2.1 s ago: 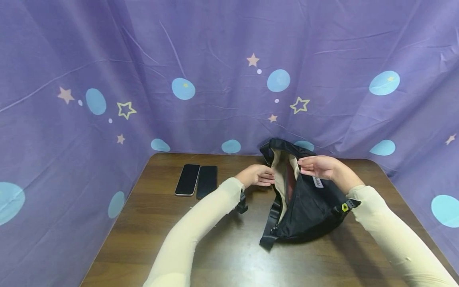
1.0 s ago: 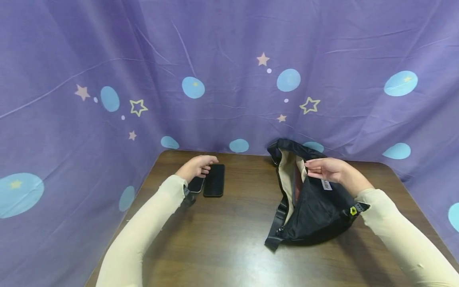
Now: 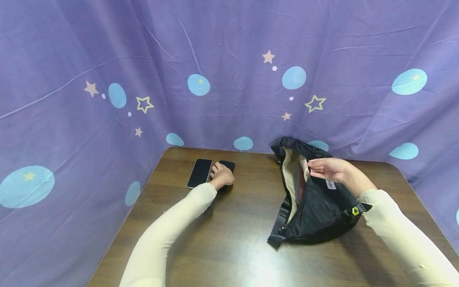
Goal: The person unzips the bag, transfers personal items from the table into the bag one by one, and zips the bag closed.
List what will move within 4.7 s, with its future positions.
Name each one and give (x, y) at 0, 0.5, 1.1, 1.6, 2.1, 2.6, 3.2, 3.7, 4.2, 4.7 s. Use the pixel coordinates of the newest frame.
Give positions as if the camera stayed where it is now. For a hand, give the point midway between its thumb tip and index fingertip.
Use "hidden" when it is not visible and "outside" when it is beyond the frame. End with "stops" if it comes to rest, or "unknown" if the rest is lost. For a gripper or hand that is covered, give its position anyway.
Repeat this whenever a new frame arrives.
dark smartphone: (224, 174) (226, 173) (228, 171) (231, 170) (232, 170) (233, 170) (229, 174) (227, 176) (227, 177) (230, 178)
left hand: (220, 172) (224, 171) (224, 168) (227, 167) (226, 166) (226, 164) (223, 167) (221, 167) (220, 169) (222, 170)

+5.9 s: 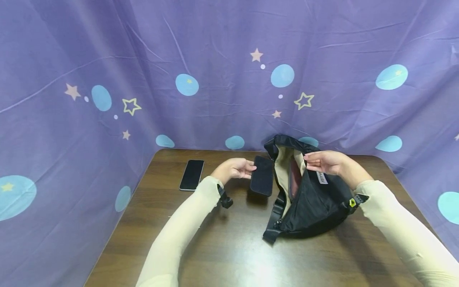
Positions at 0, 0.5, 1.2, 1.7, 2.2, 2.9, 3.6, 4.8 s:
dark smartphone: (263, 175) (271, 173) (289, 173) (291, 177) (297, 176) (301, 175) stops
left hand: (253, 166) (262, 165) (278, 166) (280, 170) (287, 172) (292, 172) stops
right hand: (301, 158) (301, 158) (302, 155) (303, 155) (306, 156) (309, 153) (309, 153) (305, 155)

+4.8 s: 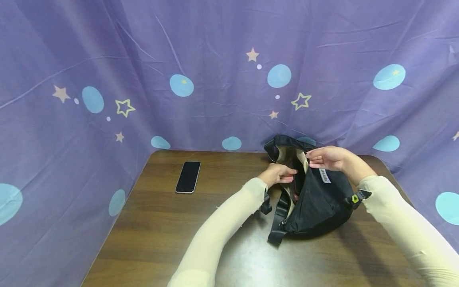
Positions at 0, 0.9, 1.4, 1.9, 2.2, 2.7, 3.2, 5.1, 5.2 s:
left hand: (292, 173) (286, 173) (272, 171) (245, 167) (232, 166) (211, 165) (193, 164) (179, 171) (181, 171)

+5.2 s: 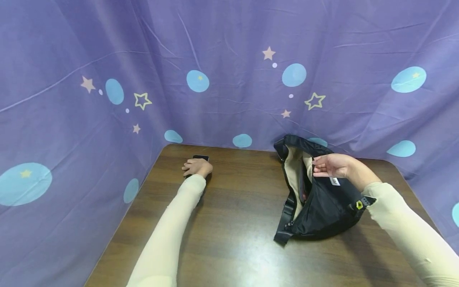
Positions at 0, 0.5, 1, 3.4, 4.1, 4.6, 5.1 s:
silver-edged smartphone: (198, 169) (195, 168) (196, 168) (201, 170) (213, 171) (224, 170) (234, 169)
left hand: (192, 165) (191, 166) (188, 161) (193, 167) (209, 165) (218, 163) (227, 162)

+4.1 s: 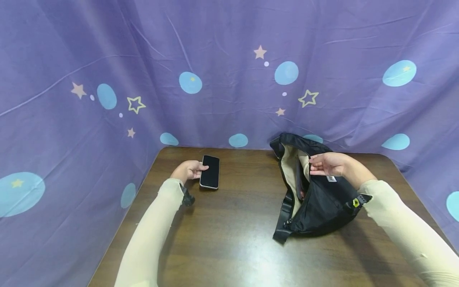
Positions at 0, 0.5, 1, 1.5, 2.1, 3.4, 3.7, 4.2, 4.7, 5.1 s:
silver-edged smartphone: (209, 172) (220, 170) (230, 169) (247, 169) (264, 170) (295, 175) (299, 176) (300, 176) (302, 176) (304, 176)
left hand: (205, 167) (214, 164) (223, 162) (238, 163) (256, 164) (282, 169) (285, 169) (288, 173) unknown
right hand: (304, 161) (304, 160) (304, 159) (306, 158) (308, 156) (311, 153) stops

